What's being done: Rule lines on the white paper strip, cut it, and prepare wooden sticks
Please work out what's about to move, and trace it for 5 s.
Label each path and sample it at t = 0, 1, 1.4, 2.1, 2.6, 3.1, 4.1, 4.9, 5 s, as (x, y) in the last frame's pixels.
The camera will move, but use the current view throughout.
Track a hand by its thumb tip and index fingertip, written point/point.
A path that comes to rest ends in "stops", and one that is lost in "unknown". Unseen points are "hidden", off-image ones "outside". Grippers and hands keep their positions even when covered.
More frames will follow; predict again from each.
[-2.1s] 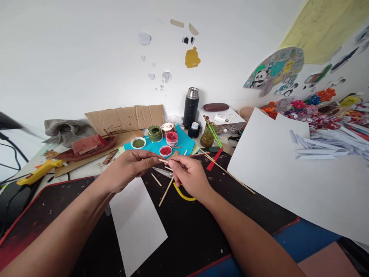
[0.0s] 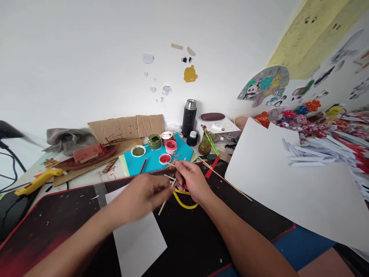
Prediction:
short wooden stick: (171, 164) (165, 169) (163, 172) (163, 170) (165, 168) (164, 170) (175, 159) (172, 163) (170, 164)
left hand: (176, 190)/(166, 204) (160, 168)/(155, 170) (158, 172)/(153, 178) (163, 167)/(159, 171) (163, 163)/(161, 167) (165, 169)/(159, 172) outside/(225, 259) outside outside
right hand: (174, 161)/(174, 171) (169, 166)/(168, 175) (165, 175)/(162, 176) (167, 168)/(164, 178) (170, 165)/(168, 179) (165, 170)/(165, 176) (176, 156)/(173, 168) (172, 161)/(171, 173) (173, 161)/(170, 173)

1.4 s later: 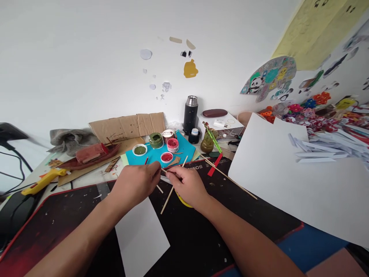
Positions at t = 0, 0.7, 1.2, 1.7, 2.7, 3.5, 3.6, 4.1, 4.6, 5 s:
short wooden stick: (164, 171) (163, 169) (166, 167) (165, 169) (175, 157) (173, 161) (170, 162) (165, 169) (160, 174) (156, 178)
left hand: (159, 171)/(154, 177) (163, 166)/(160, 169) (163, 162)/(162, 166) (165, 167)/(160, 171) outside/(229, 258) outside outside (149, 174)/(151, 165) (156, 173)/(160, 164) (157, 174)/(160, 161)
right hand: (167, 173)/(163, 175) (167, 167)/(165, 177) (170, 164)/(169, 177) (165, 168)/(166, 175) (177, 154)/(174, 166) (173, 159)/(171, 171) (173, 160)/(171, 172) (166, 168)/(165, 177) (159, 176)/(162, 186) (155, 181)/(156, 193)

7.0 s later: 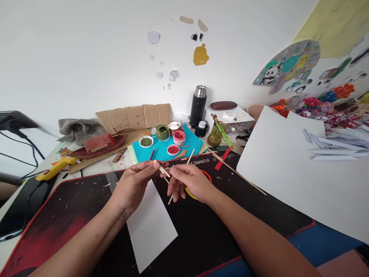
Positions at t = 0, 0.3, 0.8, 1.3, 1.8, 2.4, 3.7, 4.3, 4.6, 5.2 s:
short wooden stick: (164, 172) (165, 172) (166, 168) (171, 167) (171, 167) (173, 169) (172, 169) (171, 167) stops
left hand: (162, 163)/(163, 166) (165, 165)/(165, 168) (161, 161)/(163, 166) (167, 166)/(163, 171) (170, 169)/(164, 176) (170, 172)/(167, 180) (172, 171)/(166, 181) (170, 169)/(168, 179) (169, 167)/(166, 179) (166, 166)/(163, 180)
right hand: (167, 168)/(163, 179) (166, 171)/(165, 180) (163, 174)/(164, 177) (169, 168)/(170, 172) (170, 168)/(170, 173) (170, 171)/(174, 173) (170, 174)/(174, 175) (169, 172)/(173, 173) (170, 170)/(173, 173) (168, 170)/(170, 174)

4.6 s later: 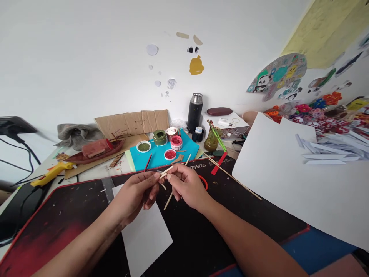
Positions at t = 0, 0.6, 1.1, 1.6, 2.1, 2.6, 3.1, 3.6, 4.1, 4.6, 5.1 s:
short wooden stick: (167, 172) (165, 171) (169, 173) (140, 150) (135, 152) (141, 156) (144, 154) (143, 154) (153, 163) (157, 166) (163, 167)
short wooden stick: hidden hidden hidden hidden (166, 176) (166, 176) (172, 167) (166, 167) (151, 168) (155, 172) (161, 171)
left hand: (164, 172)/(162, 184) (162, 171)/(159, 185) (166, 173)/(157, 192) (132, 151)/(136, 167) (131, 153)/(128, 174) (141, 159)/(139, 175) (143, 157)/(142, 173) (144, 158)/(146, 169) (154, 165)/(156, 178) (162, 172)/(162, 185) (164, 176)/(162, 184)
right hand: (166, 175)/(169, 179) (163, 175)/(166, 179) (162, 175)/(166, 178) (161, 174)/(168, 181) outside (174, 178)/(175, 177) (177, 170)/(179, 168) (173, 167)/(174, 168) (156, 159)/(161, 163) (159, 162)/(160, 167) (162, 162)/(166, 167)

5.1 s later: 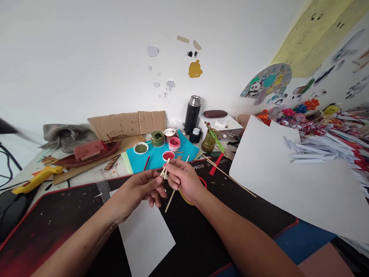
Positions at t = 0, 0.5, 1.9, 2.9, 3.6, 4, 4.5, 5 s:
short wooden stick: (164, 168) (165, 168) (160, 169) (154, 175) (144, 159) (143, 157) (148, 163) (156, 166)
short wooden stick: (166, 172) (168, 169) (163, 169) (160, 175) (146, 160) (143, 158) (148, 164) (158, 167)
short wooden stick: (162, 186) (162, 186) (162, 186) (162, 186) (162, 186) (157, 184) (161, 172) (161, 169)
left hand: (167, 177)/(163, 185) (165, 173)/(161, 173) (163, 172)/(155, 176) (164, 178)/(160, 180) (151, 167)/(147, 171) (150, 166)/(146, 170) (157, 169)/(154, 174) (166, 172)/(161, 176)
right hand: (164, 163)/(167, 168) (167, 161)/(171, 166) (165, 162)/(165, 170) (163, 165)/(162, 173) (157, 179)/(160, 181) (158, 186)/(161, 184) (158, 171)/(163, 174) (160, 168)/(164, 172)

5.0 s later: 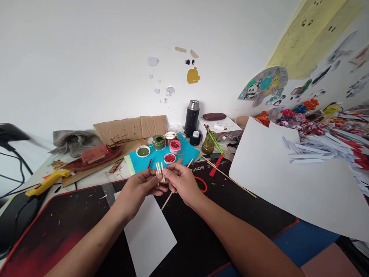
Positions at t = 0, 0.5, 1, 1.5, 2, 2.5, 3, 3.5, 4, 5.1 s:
short wooden stick: (157, 168) (160, 169) (161, 170) (164, 171) (165, 172) (165, 171) (162, 174) (162, 174) (162, 175) (147, 164)
short wooden stick: (159, 168) (161, 169) (163, 170) (165, 171) (166, 172) (166, 172) (163, 175) (163, 175) (163, 176) (148, 165)
short wooden stick: (163, 171) (162, 171) (165, 172) (168, 171) (169, 173) (168, 173) (164, 176) (164, 175) (165, 177) (151, 166)
left hand: (166, 173)/(162, 177) (168, 177)/(164, 181) (168, 179)/(165, 182) (170, 186)/(166, 184) (165, 177)/(160, 172) (165, 175)/(161, 174) (162, 171)/(160, 172) (162, 171)/(160, 175) (165, 177)/(158, 178) (152, 171)/(148, 164)
right hand: (161, 169)/(165, 174) (161, 169)/(164, 173) (162, 169)/(164, 173) (159, 171)/(162, 177) (170, 161)/(170, 169) (169, 162)/(171, 171) (167, 164)/(167, 172) (161, 167)/(165, 176) (160, 169)/(167, 179) (155, 186)/(163, 190)

